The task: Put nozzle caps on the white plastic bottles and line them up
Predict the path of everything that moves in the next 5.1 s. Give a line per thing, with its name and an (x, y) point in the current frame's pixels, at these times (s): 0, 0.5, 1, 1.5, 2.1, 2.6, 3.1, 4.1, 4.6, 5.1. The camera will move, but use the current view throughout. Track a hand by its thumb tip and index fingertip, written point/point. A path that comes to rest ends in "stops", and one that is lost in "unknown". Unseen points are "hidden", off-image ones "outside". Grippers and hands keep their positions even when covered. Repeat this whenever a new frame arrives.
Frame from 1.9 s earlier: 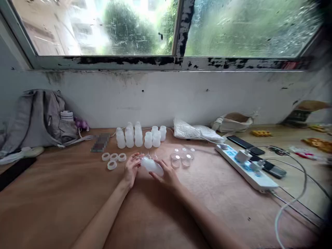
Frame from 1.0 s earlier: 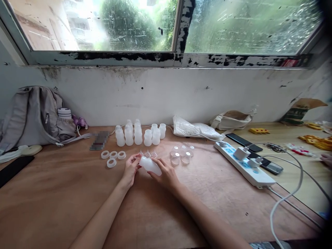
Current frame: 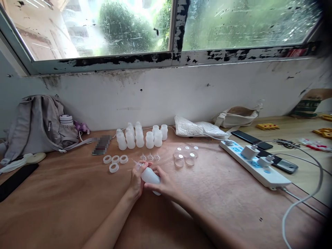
white plastic bottle: (151, 178) (152, 185) (153, 177) (148, 169) (150, 172) (155, 181) (156, 181) (154, 187) (154, 185) (151, 178)
white screw ring with nozzle: (142, 169) (141, 170) (147, 160) (144, 155) (153, 158) (162, 168) (165, 169) (167, 181) (166, 181) (162, 174)
clear plastic cover cap: (190, 160) (190, 160) (190, 160) (190, 157) (186, 149) (170, 159) (168, 166) (172, 180) (171, 178) (167, 172)
left hand: (147, 164)/(147, 164) (147, 167)/(145, 168) (147, 162)/(149, 158) (142, 159)/(149, 159) (148, 162)/(155, 164) (159, 170)/(161, 174) (161, 172)/(162, 176) (162, 184)/(159, 187) (160, 181)/(161, 182) (147, 166)/(153, 173)
right hand: (146, 186)/(149, 174) (147, 191)/(146, 186) (152, 171)/(146, 173) (189, 150)/(188, 147) (188, 143)/(189, 144) (172, 152)/(170, 155) (166, 157)/(169, 163) (162, 167)/(163, 175) (161, 166)/(163, 175) (159, 164)/(161, 173)

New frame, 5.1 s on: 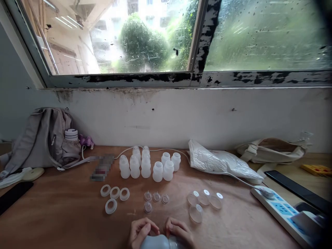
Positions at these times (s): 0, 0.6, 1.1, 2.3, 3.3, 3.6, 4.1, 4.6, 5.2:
white plastic bottle: (156, 243) (151, 230) (150, 227) (154, 158) stops
white screw ring with nozzle: (173, 244) (166, 225) (164, 223) hidden (155, 151) stops
clear plastic cover cap: (180, 245) (172, 225) (172, 222) hidden (155, 148) stops
white screw ring: (124, 194) (124, 194) (124, 194) (124, 194) (128, 197) (129, 197) (147, 205) (157, 217) (158, 218)
clear silicone nozzle: (165, 199) (165, 199) (165, 199) (165, 199) (165, 199) (166, 201) (166, 206) (159, 215) (159, 219)
left hand: (151, 222)/(159, 234) (145, 208)/(148, 216) (140, 206)/(144, 211) (138, 203)/(140, 200) (128, 201)/(128, 190) (130, 204)/(130, 198) (147, 214)/(146, 205) (157, 230)/(158, 213) (153, 222)/(156, 215)
right hand: (169, 224)/(170, 238) (174, 218)/(171, 213) (173, 222)/(168, 209) (155, 150)/(156, 146) (166, 197)/(164, 187) (167, 207)/(165, 200) (166, 210)/(165, 205) (161, 224)/(161, 209) (160, 222)/(163, 220)

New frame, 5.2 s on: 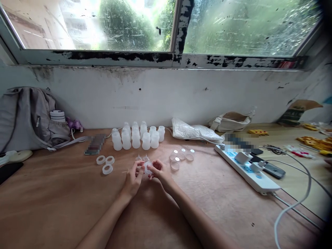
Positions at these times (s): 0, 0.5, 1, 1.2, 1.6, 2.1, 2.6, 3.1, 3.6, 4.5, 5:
right hand: (149, 165)/(151, 166) (148, 167)/(147, 165) (148, 169)/(147, 168) (149, 170)/(147, 166) (148, 171)/(147, 168) (148, 167)/(148, 173) (147, 168)/(146, 171) (148, 169)/(147, 170) (148, 170)/(147, 170) (146, 171)/(146, 167) (149, 166)/(148, 166)

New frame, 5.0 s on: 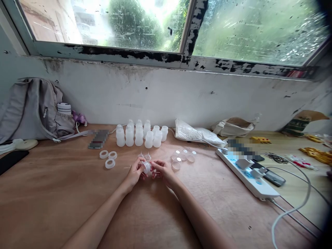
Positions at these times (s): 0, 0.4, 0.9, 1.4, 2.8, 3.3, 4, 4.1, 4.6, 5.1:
white plastic bottle: (149, 140) (149, 140) (149, 140) (151, 141) (145, 168) (144, 168) (145, 172) (145, 171) (145, 168) (150, 176)
white screw ring: (146, 168) (148, 168) (152, 165) (155, 163) (156, 161) (155, 161) (157, 165) (157, 165) (154, 161) (161, 169)
clear silicone nozzle: (148, 167) (150, 168) (154, 165) (158, 164) (160, 160) (159, 160) (161, 164) (161, 163) (157, 159) hidden
left hand: (148, 164)/(146, 163) (150, 165)/(149, 162) (150, 152)/(151, 149) (153, 134)/(153, 135) (147, 175)/(144, 163) (146, 173)/(145, 162) (148, 178)/(147, 166) (148, 177)/(148, 166) (147, 174)/(145, 161) (154, 185)/(154, 172)
right hand: (152, 163)/(150, 164) (152, 163)/(153, 166) (157, 158)/(156, 164) (162, 156)/(161, 162) (162, 155)/(159, 157) (161, 157)/(159, 156) (161, 156)/(166, 165) (162, 156)/(167, 166) (157, 159)/(155, 157) (156, 164)/(154, 157)

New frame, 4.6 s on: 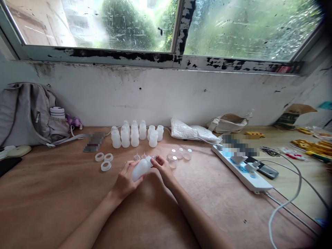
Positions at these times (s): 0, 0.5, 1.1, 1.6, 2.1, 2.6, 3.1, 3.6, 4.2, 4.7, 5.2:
white plastic bottle: (141, 169) (145, 176) (148, 177) (145, 171) (143, 167) (144, 170) (148, 176) (148, 176) (143, 180) (143, 181) (147, 175)
clear plastic cover cap: (173, 162) (173, 162) (173, 162) (173, 162) (171, 157) (155, 161) (159, 170) (161, 171) (160, 178) (158, 179) (160, 170)
white screw ring: (149, 161) (156, 169) (156, 167) (152, 162) (150, 161) (151, 163) (156, 171) (157, 172) (154, 177) (154, 179) (156, 171)
left hand: (142, 174)/(140, 161) (149, 185)/(150, 172) (151, 188)/(152, 175) (146, 178)/(146, 162) (144, 174)/(142, 159) (144, 176)/(143, 161) (147, 183)/(148, 166) (146, 183)/(149, 167) (144, 187)/(146, 170) (144, 188)/(146, 172) (145, 180)/(145, 166)
right hand: (152, 159)/(150, 157) (150, 164)/(148, 157) (151, 162)/(152, 163) (153, 158)/(152, 155) (170, 152)/(170, 151) (158, 155)/(156, 157) (156, 158)/(160, 167) (157, 159)/(159, 168) (154, 158)/(151, 170) (151, 161)/(151, 172) (159, 154)/(157, 162)

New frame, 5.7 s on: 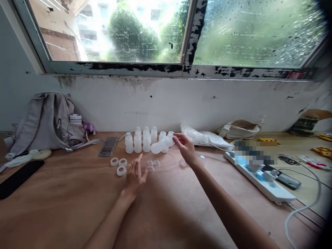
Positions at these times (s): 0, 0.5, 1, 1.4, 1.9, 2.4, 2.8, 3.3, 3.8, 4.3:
clear plastic cover cap: (173, 139) (156, 134) stops
white screw ring: (169, 141) (161, 139) (156, 137) stops
white screw ring: (121, 171) (121, 171) (121, 171) (121, 171) (121, 171) (140, 174) (149, 170) (151, 172) stops
white screw ring: (123, 163) (123, 163) (129, 163) (138, 163) stops
clear silicone nozzle: (157, 163) (157, 163) (157, 163) (157, 164) (158, 164) (165, 161) (161, 166) (155, 170) stops
left hand: (147, 167)/(143, 155) (134, 169)/(131, 159) (136, 171)/(136, 166) (142, 167)/(140, 159) (133, 164)/(133, 160) (144, 173)/(142, 164) (151, 173)/(152, 165) (153, 176)/(154, 167) (156, 178)/(154, 168) (153, 175)/(154, 166)
right hand: (174, 138)/(173, 135) (154, 134)/(154, 132) (159, 140)/(157, 136) (159, 167)/(157, 160) (161, 165)/(160, 163) (168, 161)/(166, 159) (162, 169)/(158, 164) (158, 174)/(155, 166) (157, 171)/(156, 167) (156, 172)/(156, 168)

